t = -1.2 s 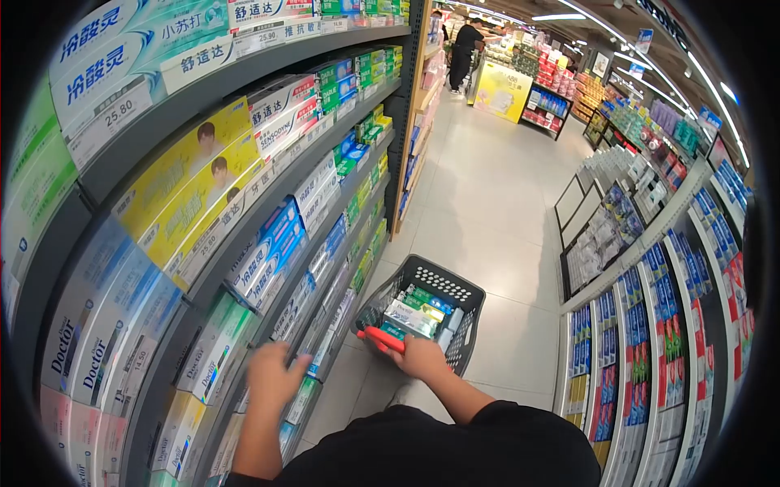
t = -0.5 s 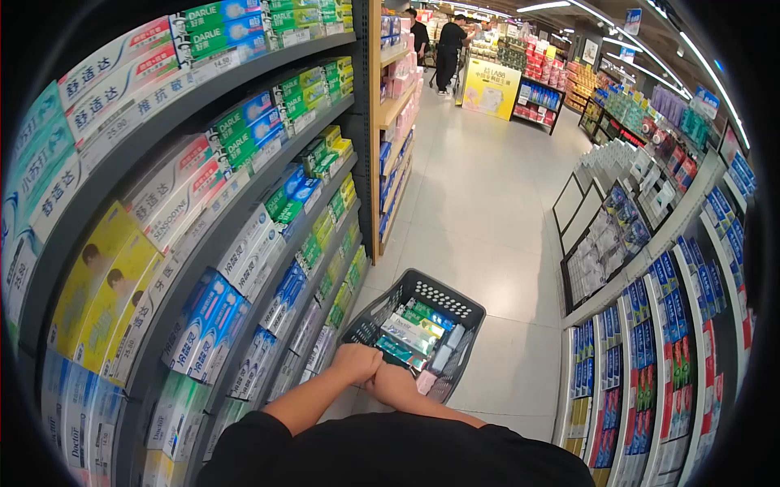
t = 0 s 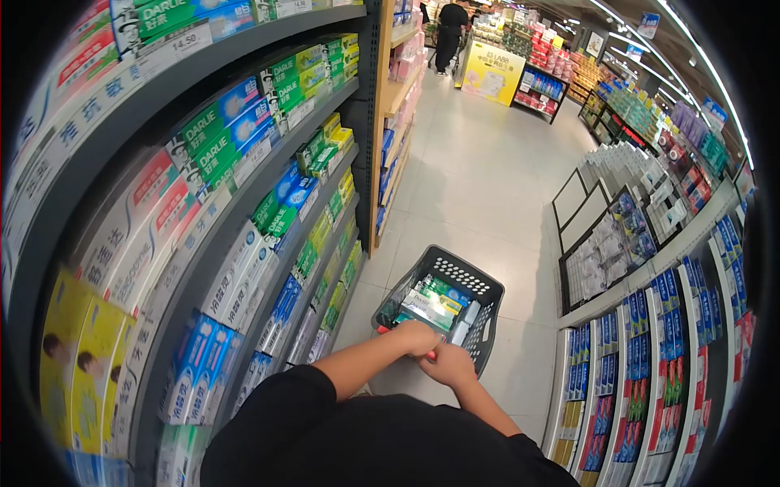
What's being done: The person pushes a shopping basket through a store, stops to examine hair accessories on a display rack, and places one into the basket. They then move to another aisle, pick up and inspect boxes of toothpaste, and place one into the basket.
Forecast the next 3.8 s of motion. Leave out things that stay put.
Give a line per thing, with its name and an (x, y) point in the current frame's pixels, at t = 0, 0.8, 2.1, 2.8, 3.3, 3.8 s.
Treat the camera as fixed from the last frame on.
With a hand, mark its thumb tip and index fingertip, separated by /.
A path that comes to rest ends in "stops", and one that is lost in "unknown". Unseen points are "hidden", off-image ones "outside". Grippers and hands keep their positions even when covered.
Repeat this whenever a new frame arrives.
black wheeled shopping basket with red handle: (440, 308) (457, 241) (468, 139) (470, 108) (479, 96) (472, 83)
left hand: (436, 342)/(419, 345) (468, 287)/(458, 294) (471, 154)/(466, 158) (469, 117)/(465, 121) (471, 101)/(468, 104) (476, 89)/(472, 93)
right hand: (422, 361)/(432, 354) (462, 300)/(473, 295) (472, 160)/(475, 161) (470, 118)/(473, 121) (474, 102)/(477, 105) (479, 87)/(480, 92)

